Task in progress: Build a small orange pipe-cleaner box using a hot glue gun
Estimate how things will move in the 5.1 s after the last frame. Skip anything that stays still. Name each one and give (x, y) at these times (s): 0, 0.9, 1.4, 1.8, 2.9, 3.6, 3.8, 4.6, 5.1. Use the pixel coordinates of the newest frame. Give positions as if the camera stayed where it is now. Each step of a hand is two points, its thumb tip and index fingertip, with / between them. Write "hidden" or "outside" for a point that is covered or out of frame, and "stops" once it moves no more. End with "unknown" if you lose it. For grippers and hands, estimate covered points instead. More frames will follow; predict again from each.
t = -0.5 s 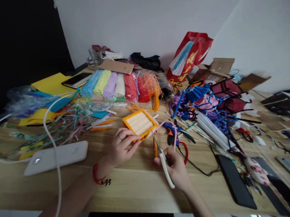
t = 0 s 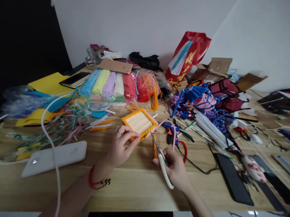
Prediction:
white-handled scissors: (161, 159) (160, 159) (156, 159) (157, 155) (156, 156) (153, 154) (160, 151) (159, 156) (162, 155)
left hand: (137, 139)/(140, 137) (138, 138)/(139, 139) (133, 142)/(136, 144) (135, 143)/(137, 148) (168, 198)/(168, 170) (170, 195)/(167, 182) (168, 180)/(166, 168) (137, 140)/(140, 141) (137, 139)/(140, 140)
right hand: (154, 162)/(163, 162) (153, 162)/(163, 163) (152, 163)/(162, 163) (157, 158)/(162, 160) (160, 159)/(161, 157) (156, 159)/(158, 158) (155, 154)/(165, 157) (162, 161)/(161, 160) (168, 157)/(163, 153)

